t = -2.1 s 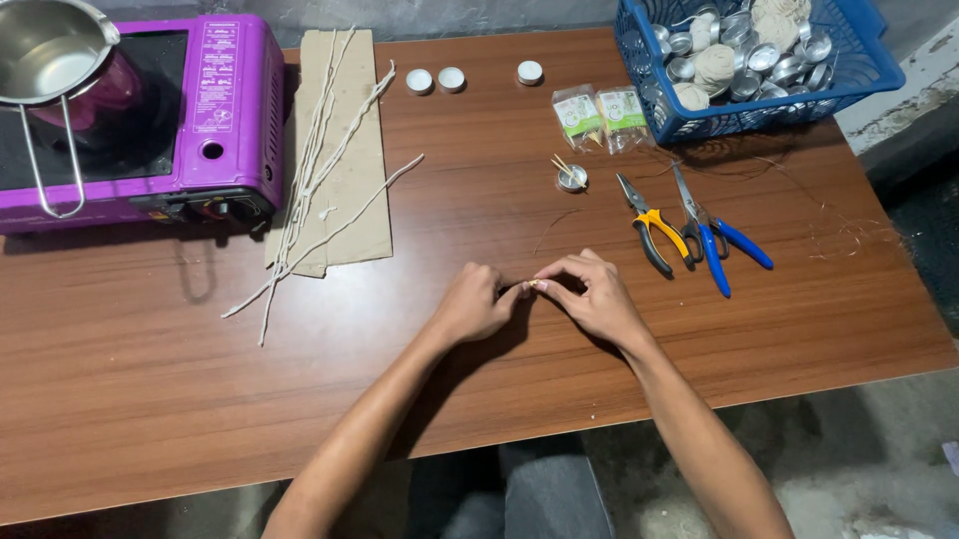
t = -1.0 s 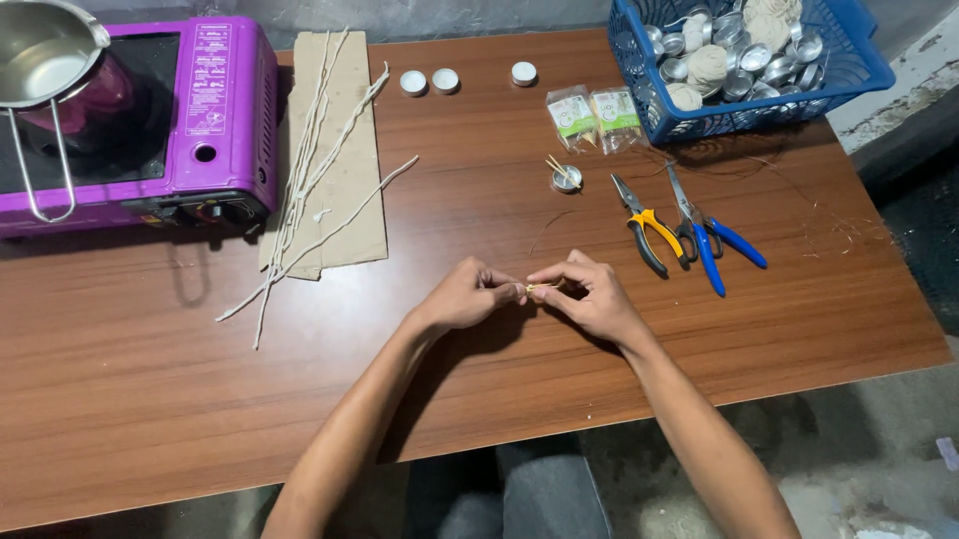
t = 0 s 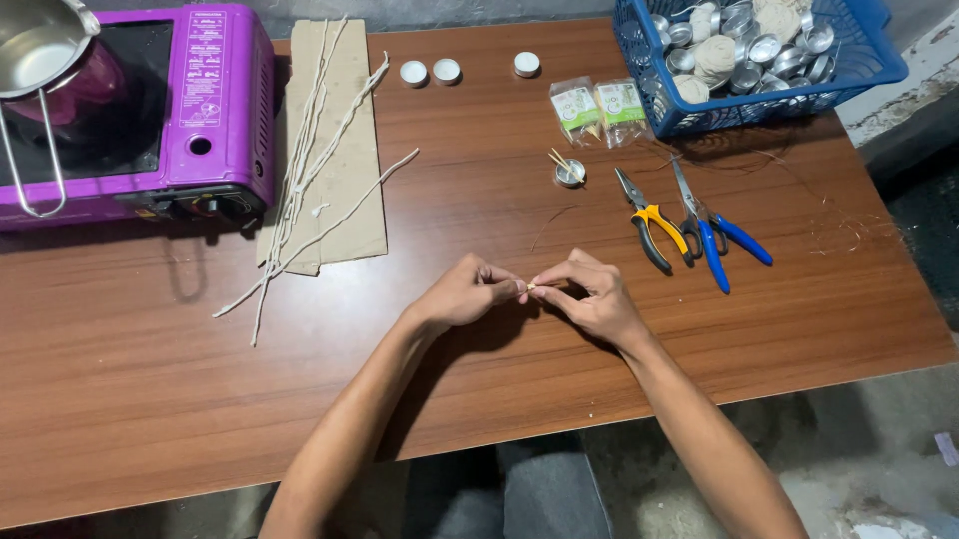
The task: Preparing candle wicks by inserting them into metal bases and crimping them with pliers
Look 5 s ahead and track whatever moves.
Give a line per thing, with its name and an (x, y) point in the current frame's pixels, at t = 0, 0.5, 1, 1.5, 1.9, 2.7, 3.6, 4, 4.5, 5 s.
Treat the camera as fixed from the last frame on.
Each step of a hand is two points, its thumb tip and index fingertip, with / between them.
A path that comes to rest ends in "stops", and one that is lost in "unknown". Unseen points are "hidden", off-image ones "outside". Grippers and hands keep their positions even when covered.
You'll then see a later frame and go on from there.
pair of wooden toothpicks with wick: (532, 286) (533, 286) (534, 278) (534, 279) (535, 281) (536, 280) (530, 267) (532, 272) (524, 281) (530, 287)
yellow and black needle-nose pliers: (647, 214) (647, 214) (647, 214) (647, 214) (647, 214) (647, 214) (644, 214) (646, 232) (596, 273) (588, 282)
left hand: (522, 290)/(526, 307) (520, 290)/(531, 297) (514, 291)/(513, 285) (515, 294)/(514, 287) (517, 297)/(511, 287) (519, 291)/(513, 291) (507, 283)/(502, 285) (507, 285)/(504, 287) (502, 286)/(510, 292) (507, 291)/(511, 297)
right hand: (534, 290)/(533, 283) (539, 289)/(533, 281) (541, 281)/(535, 276) (542, 282)/(536, 275) (542, 283)/(536, 276) (542, 282)/(536, 274) (637, 234)/(657, 238) (665, 242)/(660, 277) (591, 292)/(618, 284) (582, 297)/(608, 294)

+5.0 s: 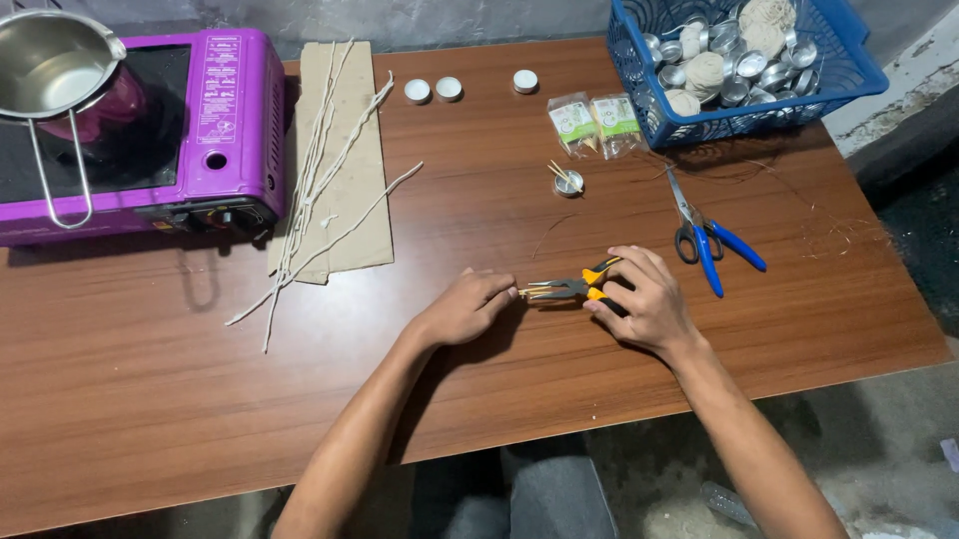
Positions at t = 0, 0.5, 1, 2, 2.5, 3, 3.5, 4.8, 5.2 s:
left hand: (509, 296)/(513, 302) (513, 299)/(504, 310) (511, 299)/(503, 310) stops

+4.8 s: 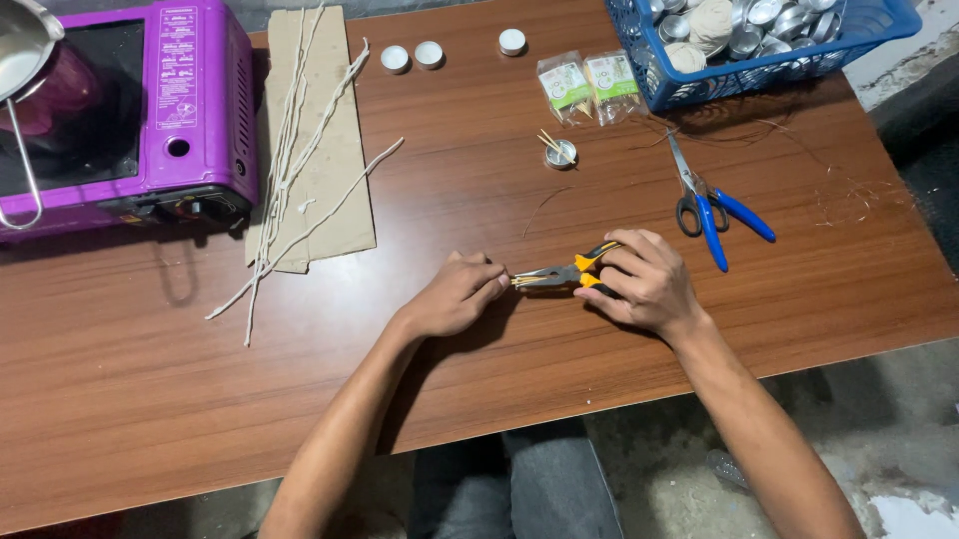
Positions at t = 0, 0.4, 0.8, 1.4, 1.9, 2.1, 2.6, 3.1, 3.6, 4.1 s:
pair of wooden toothpicks with wick: (524, 280) (524, 282) (525, 282) (525, 283) (525, 281) (524, 281) (526, 282) (526, 283) (514, 254) (516, 260)
yellow and black needle-nose pliers: (583, 273) (583, 273) (584, 274) (583, 274) (583, 275) (583, 274) (583, 272) (583, 273) (627, 220) (627, 219)
left hand: (507, 279)/(488, 299) (506, 281)/(485, 299) (508, 280)/(485, 300) (505, 282)/(487, 300) (508, 280)/(488, 298) (507, 278)/(488, 297) (505, 281)/(491, 300) (505, 283)/(491, 301) (493, 258)/(484, 283) (496, 263)/(485, 290)
right hand: (575, 288)/(608, 284) (575, 291)/(608, 285) (576, 291)/(608, 285) (577, 291)/(609, 287) (577, 293)/(609, 288) (577, 291)/(609, 287) (576, 287)/(609, 283) (576, 291)/(610, 285) (619, 231)/(647, 247) (621, 235)/(645, 237)

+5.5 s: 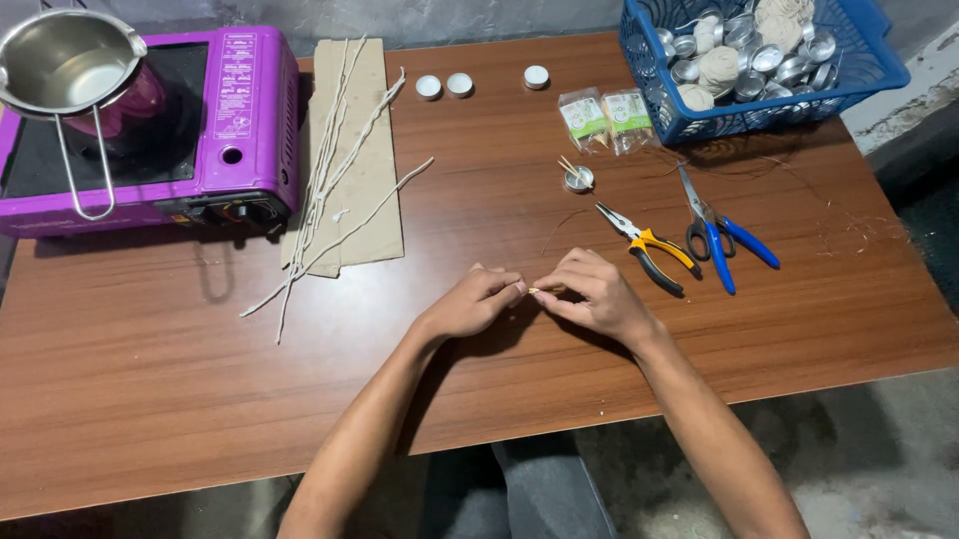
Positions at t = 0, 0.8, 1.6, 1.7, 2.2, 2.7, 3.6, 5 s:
pair of wooden toothpicks with wick: (533, 290) (538, 290) (539, 296) (540, 296) (541, 295) (542, 289) (543, 281) (533, 267)
left hand: (526, 292)/(512, 308) (529, 292)/(522, 311) (532, 294)/(523, 315) (532, 294)/(521, 315) (533, 294)/(522, 314) (531, 291)/(521, 312) (524, 281)/(512, 300) (510, 268)/(505, 290)
right hand: (536, 296)/(536, 289) (540, 296)/(536, 286) (538, 304)/(537, 294) (537, 305)/(537, 296) (540, 303)/(539, 297) (545, 295)/(544, 285) (557, 289)/(557, 268) (623, 254)/(635, 253)

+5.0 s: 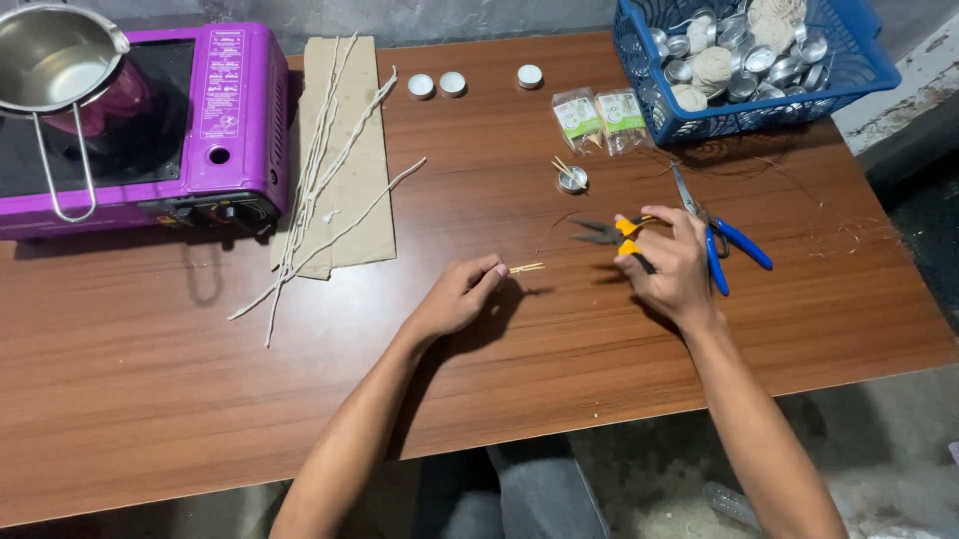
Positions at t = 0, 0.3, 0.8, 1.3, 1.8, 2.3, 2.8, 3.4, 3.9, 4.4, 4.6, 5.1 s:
pair of wooden toothpicks with wick: (524, 268) (527, 276) (533, 280) (532, 281) (533, 281) stops
yellow and black needle-nose pliers: (623, 238) (603, 268) (591, 277) (591, 278) (592, 279) (593, 280) (595, 281) (595, 281) (595, 281) (594, 281) (595, 278) (604, 251)
left hand: (502, 269)/(496, 291) (507, 273)/(497, 294) (511, 280)/(500, 297) (512, 278)/(499, 298) (514, 280)/(502, 299) (516, 284)/(500, 304) (516, 287)/(501, 306) (518, 287)/(502, 308) (518, 286)/(503, 306) (517, 284)/(503, 304) (514, 285)/(504, 303) (522, 287)/(508, 308)
right hand: (614, 254)/(627, 253) (595, 279)/(623, 283) (585, 288)/(612, 290) (584, 288)/(610, 289) (586, 289)/(612, 290) (588, 291)/(614, 292) (586, 292)/(615, 293) (588, 291)/(616, 293) (588, 290)/(614, 292) (588, 290)/(617, 297) (586, 291)/(616, 293) (571, 285)/(581, 275)

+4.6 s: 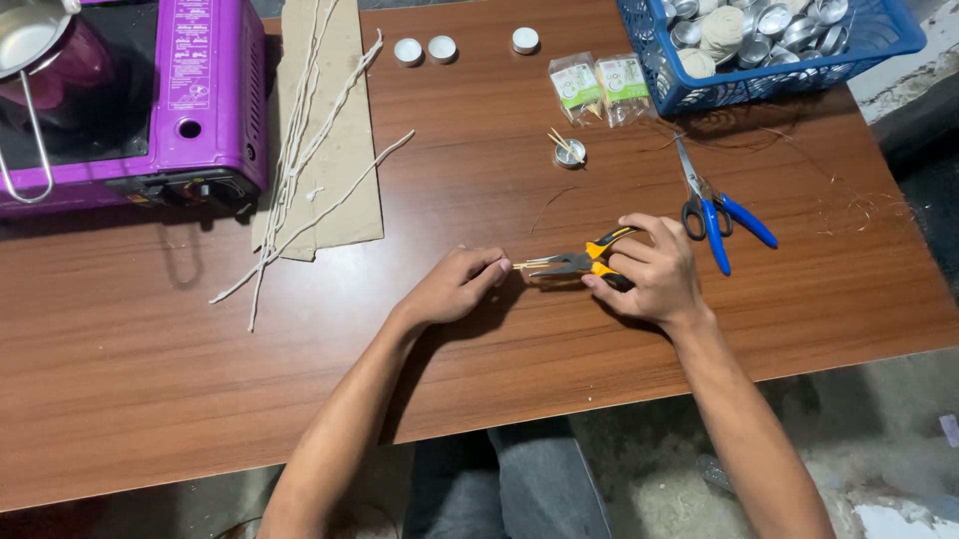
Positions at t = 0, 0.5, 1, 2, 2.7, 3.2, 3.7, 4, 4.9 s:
yellow and black needle-nose pliers: (593, 260) (603, 231) (556, 254) (602, 241) (591, 251) stops
right hand: (584, 273)/(616, 275) (569, 267)/(580, 257) (534, 285)/(534, 267) (594, 260)/(619, 254) (583, 266)/(611, 264) (582, 265)/(613, 263) (582, 267)/(615, 268) stops

